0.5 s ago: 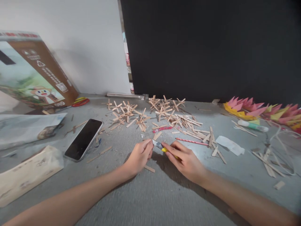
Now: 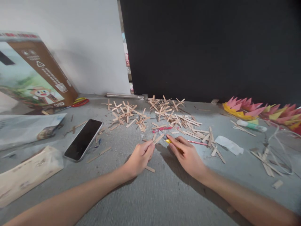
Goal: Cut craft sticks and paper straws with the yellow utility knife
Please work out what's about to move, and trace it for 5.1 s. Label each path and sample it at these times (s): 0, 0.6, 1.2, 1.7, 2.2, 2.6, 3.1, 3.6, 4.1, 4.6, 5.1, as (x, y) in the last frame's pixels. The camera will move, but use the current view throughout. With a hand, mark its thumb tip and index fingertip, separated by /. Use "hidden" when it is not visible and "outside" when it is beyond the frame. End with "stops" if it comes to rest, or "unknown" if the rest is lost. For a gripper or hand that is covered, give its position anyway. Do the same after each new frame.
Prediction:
yellow utility knife: (169, 142) (172, 141) (174, 142) (168, 148) (168, 148) (177, 153) (171, 160) (173, 158) (172, 158) (170, 157) (168, 154)
wooden craft stick: (158, 139) (157, 139) (150, 134) (155, 134) (156, 134) (162, 148) hidden hidden hidden hidden hidden
left hand: (155, 143)/(149, 154) (152, 139)/(146, 153) (151, 138)/(146, 148) (153, 141)/(154, 150) (154, 142)/(155, 151) (159, 155)/(162, 159) (162, 162)/(159, 171) (162, 160)/(154, 172) (162, 160)/(155, 171) (163, 161)/(159, 169) (163, 160)/(160, 166)
right hand: (172, 145)/(166, 136) (174, 145)/(169, 138) (177, 143)/(172, 137) (173, 150)/(165, 145) (174, 150)/(166, 147) (171, 155)/(171, 149) (170, 160)/(165, 157) (170, 158)/(168, 157) (170, 159)/(167, 156) (170, 158)/(167, 154) (168, 157)/(166, 154)

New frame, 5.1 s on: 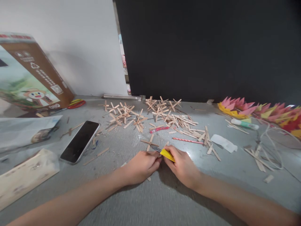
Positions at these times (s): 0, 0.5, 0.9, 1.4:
yellow utility knife: (166, 154) (168, 152) (173, 147) (169, 148)
wooden craft stick: hidden (162, 149) (158, 141) (151, 136)
left hand: (160, 160)/(158, 165) (158, 158)/(158, 162) (155, 152)/(159, 147) (151, 147)/(153, 139)
right hand: (165, 157)/(163, 153) (167, 155)/(165, 151) (170, 148)/(168, 147) (167, 150)/(166, 143)

